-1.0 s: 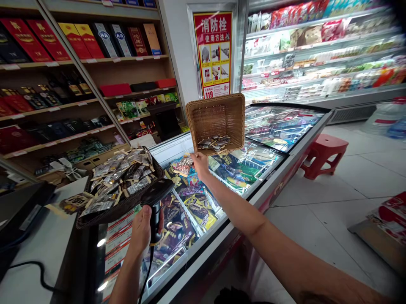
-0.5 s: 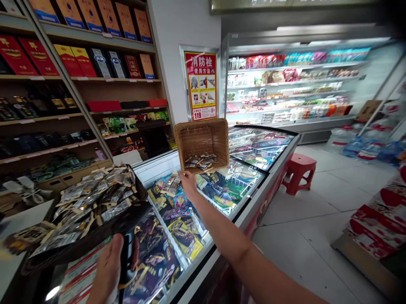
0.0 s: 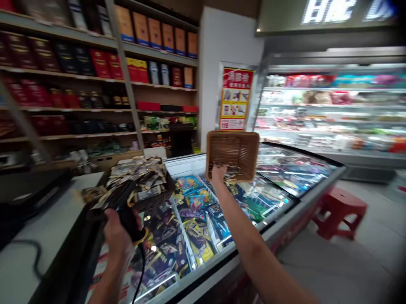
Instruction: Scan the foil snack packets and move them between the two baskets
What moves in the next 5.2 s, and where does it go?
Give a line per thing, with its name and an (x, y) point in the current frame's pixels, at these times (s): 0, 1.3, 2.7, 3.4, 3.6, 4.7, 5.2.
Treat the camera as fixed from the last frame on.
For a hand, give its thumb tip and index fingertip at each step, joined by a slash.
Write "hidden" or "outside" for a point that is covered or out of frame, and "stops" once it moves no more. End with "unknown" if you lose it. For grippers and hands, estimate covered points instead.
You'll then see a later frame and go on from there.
black handheld barcode scanner: (124, 209) (113, 211) (153, 210) (154, 209) (154, 209) (170, 217) (152, 210)
gold-edged foil snack packet: hidden (171, 187) (194, 172) (193, 180) (193, 180) (201, 179) hidden
left hand: (106, 208)/(129, 209) (102, 217)/(125, 212) (147, 204)/(157, 210) (148, 204)/(158, 209) (149, 205)/(159, 207) (169, 218)/(173, 220) (147, 206)/(158, 213)
right hand: (211, 164)/(213, 160) (172, 188)/(181, 188) (192, 177)/(199, 176) (195, 176)/(200, 178) (196, 175)/(200, 178) (208, 166)/(203, 166) unknown

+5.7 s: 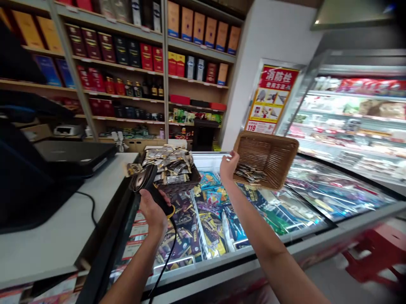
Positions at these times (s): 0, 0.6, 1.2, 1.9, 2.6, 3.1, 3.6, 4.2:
black handheld barcode scanner: (149, 186) (122, 190) (186, 194) (195, 198) (188, 193) (163, 186) (156, 186) (184, 190)
gold-edged foil snack packet: (133, 169) (135, 164) (222, 175) (226, 172) (245, 177) hidden hidden hidden
gold-edged foil snack packet: hidden hidden hidden hidden hidden hidden (185, 155) (208, 175)
left hand: (142, 187)/(157, 190) (114, 196)/(134, 195) (182, 187)/(188, 194) (190, 193)/(195, 206) (189, 188)/(191, 199) (155, 183)/(167, 189) (150, 186)/(162, 191) (178, 186)/(185, 193)
right hand: (224, 156)/(222, 151) (132, 169)/(129, 161) (218, 169)/(218, 175) (223, 168)/(224, 177) (245, 174)/(246, 173) (223, 162)/(224, 157) (190, 156)/(188, 156) (216, 170)/(215, 173)

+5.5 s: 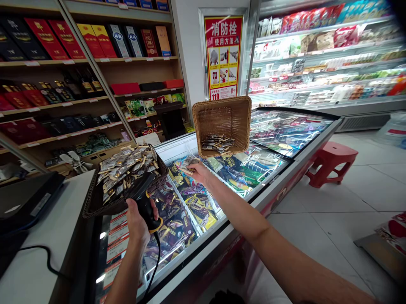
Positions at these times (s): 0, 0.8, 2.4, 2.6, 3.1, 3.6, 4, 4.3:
black handheld barcode scanner: (143, 198) (157, 199) (133, 201) (115, 206) (103, 210) (125, 203) (155, 199) (159, 197)
gold-edged foil snack packet: hidden hidden hidden hidden (134, 161) (169, 171) (187, 167) (187, 167)
left hand: (128, 198)/(148, 198) (148, 200)/(165, 206) (119, 200)/(140, 198) (98, 213)/(127, 203) (90, 219)/(120, 211) (109, 209)/(133, 203) (143, 198)/(162, 198) (149, 198)/(165, 201)
right hand: (185, 167)/(190, 158) (188, 153)/(191, 158) unknown

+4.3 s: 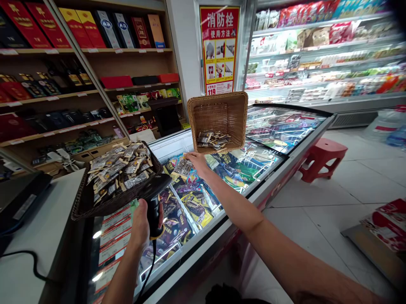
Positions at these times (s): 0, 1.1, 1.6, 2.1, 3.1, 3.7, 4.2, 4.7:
black handheld barcode scanner: (153, 197) (157, 199) (148, 199) (143, 199) (123, 201) (137, 200) (147, 199) (155, 197)
gold-edged foil snack packet: (183, 165) (185, 165) (204, 143) hidden hidden hidden hidden hidden
gold-edged foil snack packet: hidden hidden hidden hidden (153, 163) (177, 158) (179, 160) (179, 161)
left hand: (141, 199)/(159, 201) (153, 197)/(163, 209) (143, 195)/(155, 203) (137, 196)/(150, 204) (109, 205)/(132, 205) (122, 202)/(143, 200) (142, 198)/(156, 204) (149, 197)/(161, 207)
right hand: (182, 153)/(185, 157) (186, 153)/(188, 155) (206, 139)/(207, 138) (196, 147)/(196, 141) (155, 150)/(163, 157) (179, 153)/(185, 155) (185, 149)/(186, 156) (185, 150)/(186, 159)

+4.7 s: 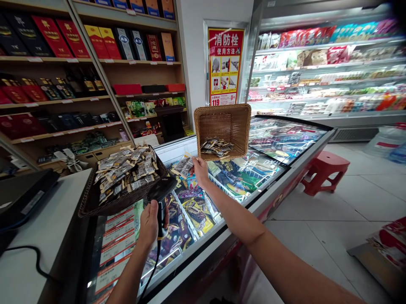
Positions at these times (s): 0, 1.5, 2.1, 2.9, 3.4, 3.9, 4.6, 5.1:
black handheld barcode scanner: (160, 198) (139, 200) (103, 207) (130, 200) (150, 197) (150, 197) (154, 198) (157, 199)
gold-edged foil snack packet: hidden hidden (131, 165) (186, 181) (188, 176) (189, 177) (190, 173) (188, 174)
left hand: (155, 198)/(165, 209) (131, 197)/(143, 206) (89, 213)/(118, 209) (118, 205)/(138, 201) (141, 197)/(155, 203) (143, 198)/(155, 206) (152, 196)/(160, 205) (152, 198)/(161, 209)
right hand: (191, 156)/(191, 164) (190, 159)/(189, 165) (127, 170)/(129, 172) (185, 171)/(193, 175) (186, 163)/(195, 169) stops

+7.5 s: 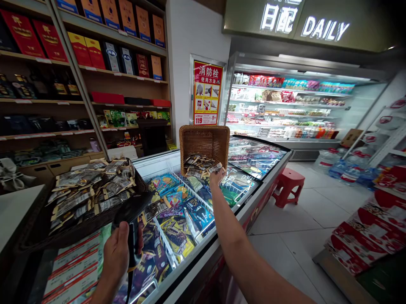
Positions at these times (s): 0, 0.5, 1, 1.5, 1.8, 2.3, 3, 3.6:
black handheld barcode scanner: (131, 220) (129, 220) (124, 222) (130, 218) (129, 217) (143, 219) stops
gold-edged foil snack packet: (155, 208) (155, 208) (151, 212) (158, 199) (165, 196) (168, 192) (168, 193) (172, 190)
left hand: (127, 221)/(136, 229) (126, 220)/(135, 231) (120, 216)/(128, 231) (124, 218)/(132, 231) (126, 216)/(133, 230) (139, 219)/(143, 236) stops
right hand: (210, 170)/(217, 163) (200, 167)/(200, 164) (156, 224)/(157, 206) (162, 203)/(164, 193) (166, 180)/(172, 186) (170, 177)/(172, 185) (175, 176)/(175, 183) (177, 174)/(179, 179)

